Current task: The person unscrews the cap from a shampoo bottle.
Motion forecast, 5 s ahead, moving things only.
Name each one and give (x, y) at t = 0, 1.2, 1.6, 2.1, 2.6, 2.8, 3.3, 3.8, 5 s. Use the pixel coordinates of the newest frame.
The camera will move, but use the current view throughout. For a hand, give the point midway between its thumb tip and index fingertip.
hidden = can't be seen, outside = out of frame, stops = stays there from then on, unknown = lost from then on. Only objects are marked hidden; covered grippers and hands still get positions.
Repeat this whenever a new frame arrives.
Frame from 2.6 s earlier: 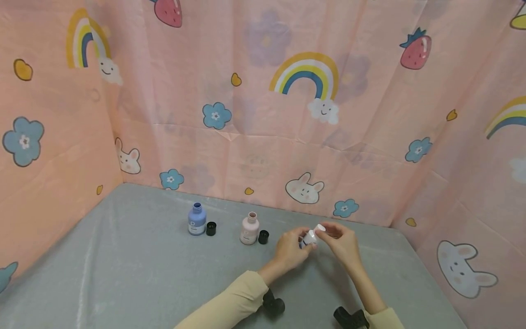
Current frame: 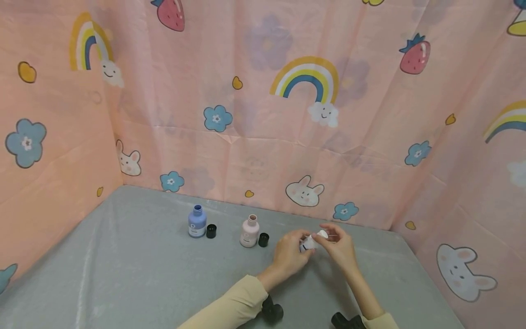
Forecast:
right hand: (324, 228) (325, 228) (325, 229) (327, 230) (325, 228) (325, 231) (327, 231) (332, 227) (335, 229)

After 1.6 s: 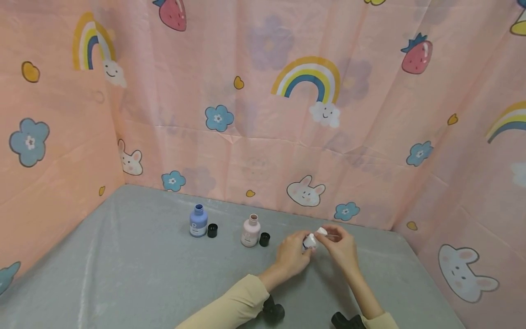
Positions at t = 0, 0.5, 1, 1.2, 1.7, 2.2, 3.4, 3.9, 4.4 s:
white bottle cap: (321, 232) (323, 233) (324, 235) (325, 236) (324, 235) (328, 232) (332, 235) (330, 242) (328, 251)
left hand: (319, 239) (322, 241) (321, 243) (321, 243) (321, 243) (321, 242) (320, 238) (313, 239) (304, 241)
right hand: (326, 229) (328, 230) (326, 228) (326, 230) (328, 231) (333, 227) (336, 229) (334, 239) (333, 247)

